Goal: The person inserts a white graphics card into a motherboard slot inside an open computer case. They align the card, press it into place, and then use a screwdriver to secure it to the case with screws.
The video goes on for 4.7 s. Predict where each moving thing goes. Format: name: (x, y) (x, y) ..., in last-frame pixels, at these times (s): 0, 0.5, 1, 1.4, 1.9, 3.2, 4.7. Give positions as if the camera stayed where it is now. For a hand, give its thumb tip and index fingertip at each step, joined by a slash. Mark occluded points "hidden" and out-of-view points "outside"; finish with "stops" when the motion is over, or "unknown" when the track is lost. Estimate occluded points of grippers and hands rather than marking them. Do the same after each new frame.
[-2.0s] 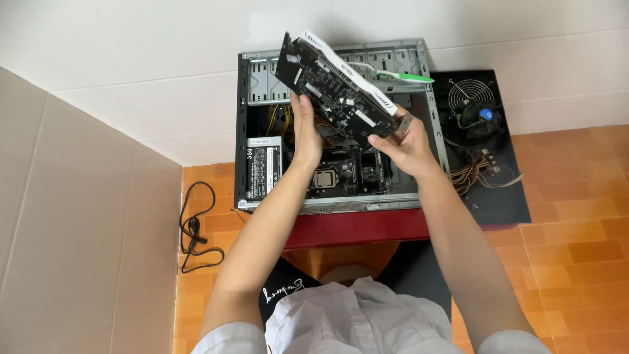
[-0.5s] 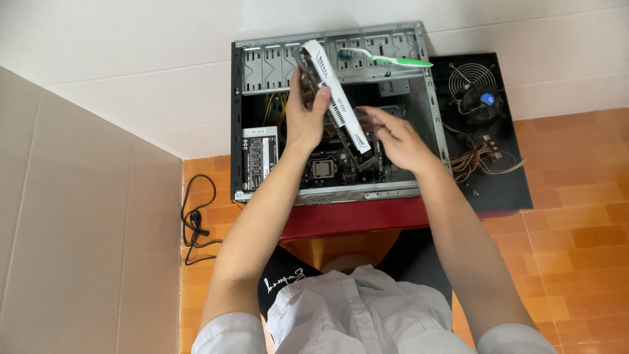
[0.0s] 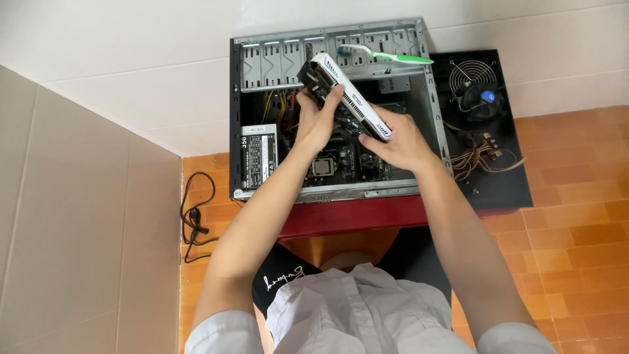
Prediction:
white and black graphics card: (347, 99) (358, 104) (355, 119) (365, 113) (366, 110) (371, 113) (372, 129)
left hand: (344, 84)/(315, 88) (299, 80)/(296, 75) (291, 85)/(293, 77) (297, 91)/(300, 80) (351, 123)/(348, 133) (369, 119)/(361, 109) (374, 122)/(349, 111)
right hand: (361, 141)/(359, 106) (382, 135)/(366, 102) (381, 145)/(364, 125) (383, 140)/(371, 118) (369, 134)/(369, 114) (360, 151)/(377, 126) (365, 159)/(373, 115)

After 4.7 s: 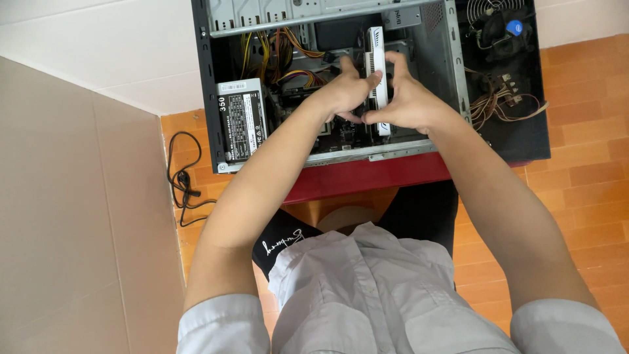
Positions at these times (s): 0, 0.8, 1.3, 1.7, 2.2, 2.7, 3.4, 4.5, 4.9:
left hand: (379, 71)/(346, 57) (380, 69)/(360, 63) (378, 63)/(357, 56) (379, 66)/(360, 60) (380, 67)/(358, 61) stops

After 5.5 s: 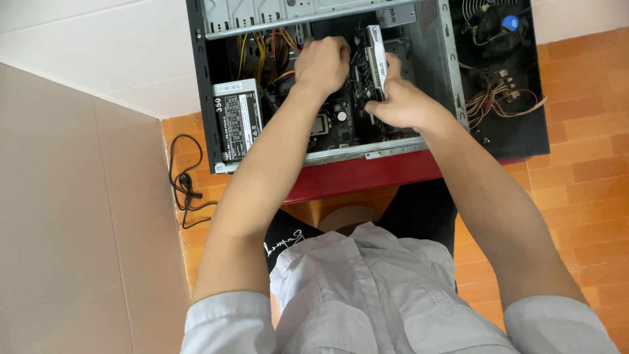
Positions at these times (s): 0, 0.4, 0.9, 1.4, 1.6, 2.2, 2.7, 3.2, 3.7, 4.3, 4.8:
left hand: (342, 49)/(347, 56) (342, 82)/(339, 70) (348, 87)/(339, 69) (337, 83)/(338, 75) (338, 61)/(339, 58) (381, 40)/(349, 42) (381, 45)/(352, 39) (379, 43)/(356, 41) (377, 40)/(356, 44) (376, 30)/(358, 36) (371, 22)/(360, 39)
right hand: (369, 104)/(389, 55) (369, 105)/(391, 56) (369, 105)/(392, 58) (367, 112)/(389, 60) (366, 114)/(389, 63) (364, 116)/(378, 71) (361, 128)/(387, 120) (359, 123)/(379, 67) (358, 120)/(375, 58) (360, 117)/(377, 54) (358, 119)/(378, 52)

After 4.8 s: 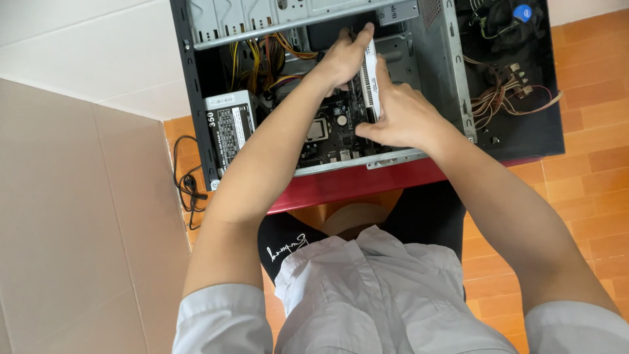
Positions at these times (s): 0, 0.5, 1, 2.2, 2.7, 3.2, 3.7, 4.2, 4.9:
left hand: (369, 22)/(359, 38) (355, 22)/(352, 36) (363, 21)/(350, 37) (374, 39)/(354, 40) (371, 39)/(356, 43) (374, 41)/(361, 41) (373, 39)/(358, 41) (375, 37)/(361, 38) (383, 39)/(370, 37)
right hand: (357, 129)/(377, 55) (357, 132)/(371, 58) (349, 138)/(382, 65) (356, 122)/(372, 54) (355, 124)/(365, 53) (357, 130)/(369, 61) (357, 128)/(368, 60) (357, 127)/(370, 60) (356, 128)/(379, 69)

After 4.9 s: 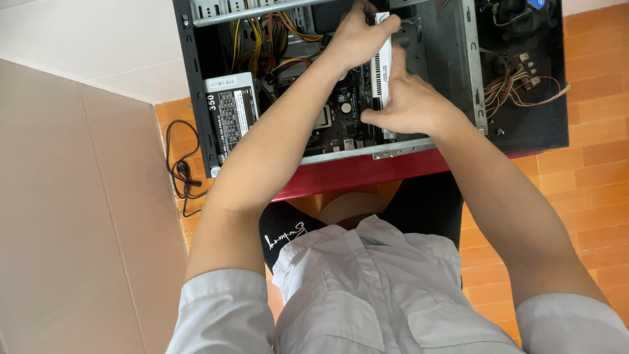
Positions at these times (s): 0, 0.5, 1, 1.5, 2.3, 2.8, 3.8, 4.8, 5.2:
left hand: (394, 22)/(380, 19) (392, 20)/(380, 21) (389, 20)/(374, 19) (392, 25)/(374, 20) (394, 28)/(375, 22) (386, 13)/(374, 29) (344, 69)/(338, 54) (349, 68)/(349, 69) (348, 38)/(345, 37)
right hand: (364, 115)/(390, 53) (366, 111)/(382, 45) (366, 115)/(383, 44) (366, 120)/(387, 53) (364, 124)/(398, 57) (365, 124)/(388, 58) (360, 121)/(387, 58) (370, 113)/(391, 63) (369, 115)/(382, 111)

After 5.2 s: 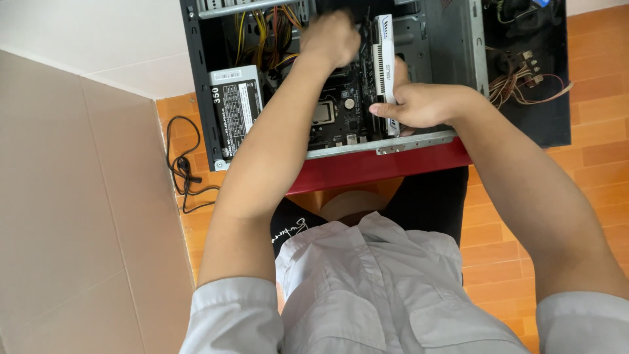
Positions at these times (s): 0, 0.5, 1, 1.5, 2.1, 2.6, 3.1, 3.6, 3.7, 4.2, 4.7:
small screw: hidden outside outside hidden hidden (372, 180) (385, 169) (394, 155) stops
left hand: (351, 33)/(348, 33) (390, 26)/(377, 23) (391, 23)/(369, 8) outside outside (372, 183)/(374, 172) (386, 170)/(383, 167) (389, 161)/(395, 161) (390, 160)/(393, 157) (391, 160)/(393, 161) (396, 160)/(397, 157)
right hand: (372, 109)/(384, 106) (372, 112)/(383, 85) (361, 113)/(393, 54) (360, 115)/(384, 78) (358, 113)/(370, 111) (358, 119)/(388, 103) (361, 113)/(392, 122) (360, 120)/(394, 118) (368, 111)/(399, 58) (364, 117)/(394, 116) (368, 115)/(401, 112)

